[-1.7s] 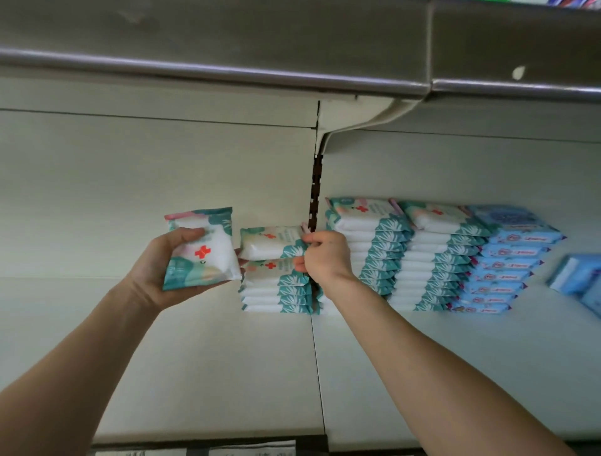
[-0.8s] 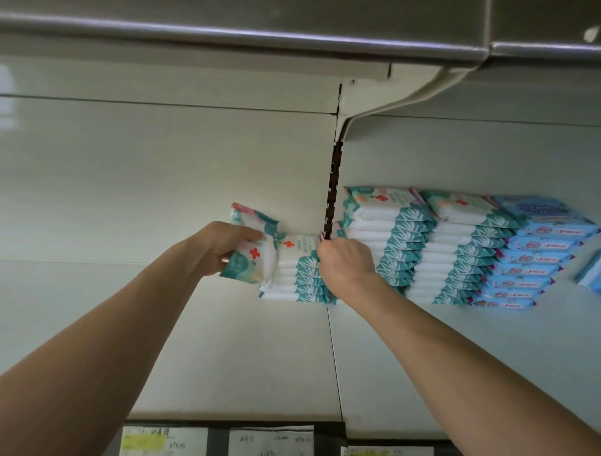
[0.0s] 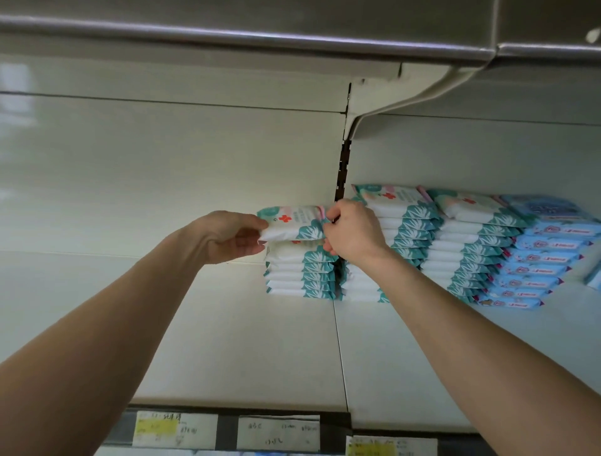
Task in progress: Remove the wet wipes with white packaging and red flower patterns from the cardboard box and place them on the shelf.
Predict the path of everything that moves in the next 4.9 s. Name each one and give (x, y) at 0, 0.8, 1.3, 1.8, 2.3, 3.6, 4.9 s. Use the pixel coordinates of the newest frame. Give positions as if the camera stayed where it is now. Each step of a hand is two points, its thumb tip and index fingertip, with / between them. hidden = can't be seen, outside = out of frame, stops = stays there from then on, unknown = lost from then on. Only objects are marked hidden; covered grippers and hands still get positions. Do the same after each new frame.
white wet wipes pack with red flower: (292, 224) (299, 236) (300, 237) (289, 237) (306, 238) stops
left hand: (266, 231)/(267, 227) (288, 226)/(272, 223) (294, 230)/(284, 252) (276, 225)/(268, 238) (155, 291)/(148, 290) unknown
right hand: (331, 224)/(325, 225) (317, 246)/(327, 238) (319, 249)/(323, 237) (311, 240)/(305, 240) (186, 285)/(187, 288) unknown

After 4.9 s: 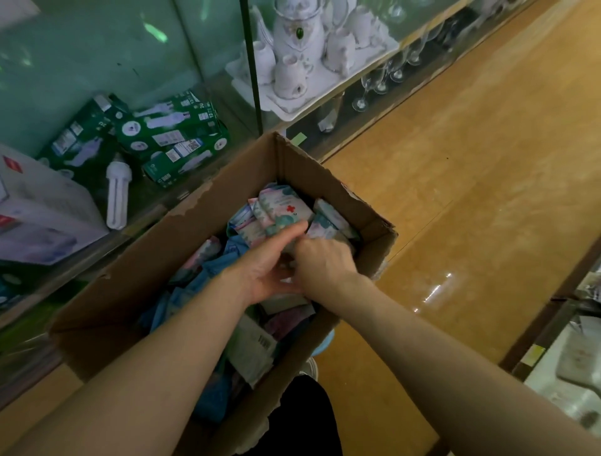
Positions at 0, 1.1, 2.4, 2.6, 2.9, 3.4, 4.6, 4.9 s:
left hand: (316, 226)/(315, 242) (280, 225)/(282, 216) unknown
right hand: (298, 252)/(299, 234) (359, 241)/(364, 250) unknown

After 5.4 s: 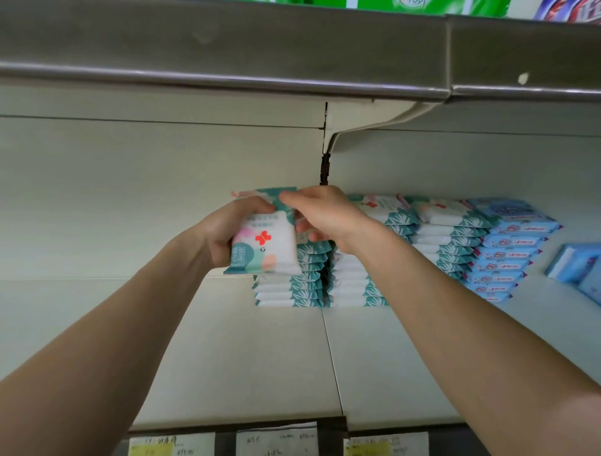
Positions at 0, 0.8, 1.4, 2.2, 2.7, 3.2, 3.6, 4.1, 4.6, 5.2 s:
white wet wipes pack with red flower: (265, 234) (291, 228) (287, 228) (290, 229) (304, 249) stops
left hand: (273, 212)/(282, 218) (270, 235)/(266, 219) (273, 236)/(269, 228) (284, 230)/(271, 213) (186, 279)/(150, 255) unknown
right hand: (281, 197)/(286, 214) (327, 225)/(330, 229) (329, 235)/(316, 227) (315, 235)/(306, 226) (223, 273)/(231, 279) unknown

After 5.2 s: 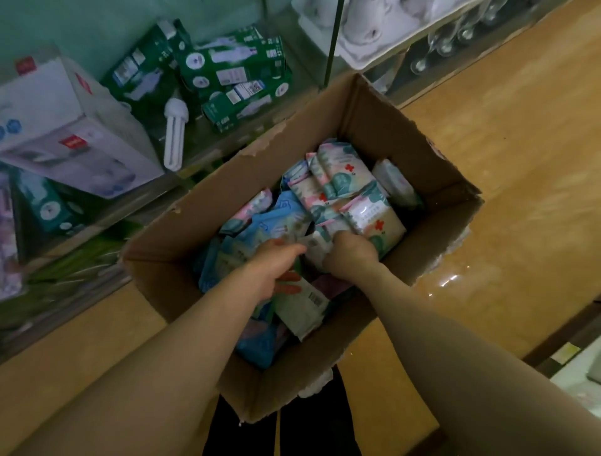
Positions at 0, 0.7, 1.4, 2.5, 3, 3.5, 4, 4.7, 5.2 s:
white wet wipes pack with red flower: (375, 220) (370, 204) (363, 223) hidden hidden hidden hidden hidden hidden
white wet wipes pack with red flower: (331, 230) (288, 238) (280, 239) hidden hidden hidden hidden hidden hidden
left hand: (307, 244)/(289, 243) (288, 232)/(286, 228) (281, 233)/(279, 228) unknown
right hand: (321, 250)/(337, 240) (362, 226)/(385, 189) (358, 221)/(382, 194) unknown

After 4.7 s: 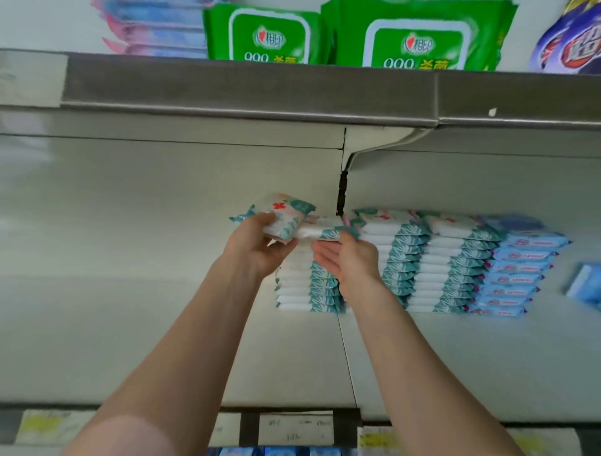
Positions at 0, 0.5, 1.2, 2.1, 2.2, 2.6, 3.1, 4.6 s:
white wet wipes pack with red flower: (324, 228) (322, 227) (306, 227) stops
white wet wipes pack with red flower: (278, 214) (284, 213) (266, 214) (233, 254) (229, 252) (209, 262) (224, 275) (232, 289)
left hand: (281, 219)/(283, 217) (286, 221)/(283, 216) (260, 219)/(263, 214) (215, 234)/(224, 244) (208, 234)/(223, 246) (215, 265)/(217, 265) (208, 285)/(212, 267) (230, 299)/(232, 282)
right hand: (341, 231)/(330, 233) (341, 228)/(338, 246) (317, 208)/(307, 218) (260, 241)/(258, 247) (261, 243)/(257, 247) (239, 271)/(234, 276) (250, 283)/(252, 273) (241, 296)/(234, 281)

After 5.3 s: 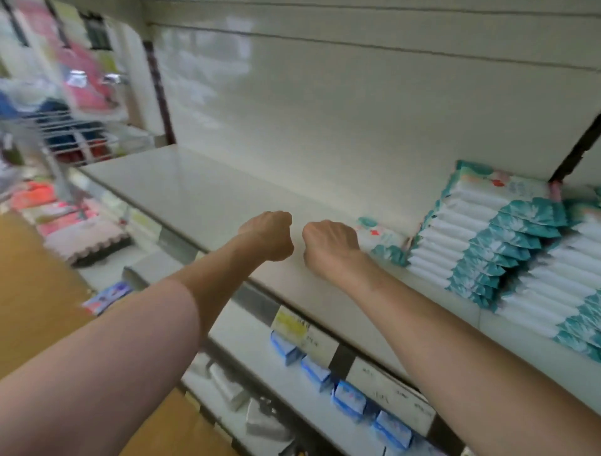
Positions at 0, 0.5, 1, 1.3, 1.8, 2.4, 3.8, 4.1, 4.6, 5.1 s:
left hand: (283, 239)/(288, 220) (39, 390)/(42, 361) unknown
right hand: (319, 244)/(310, 237) (103, 361)/(91, 367) unknown

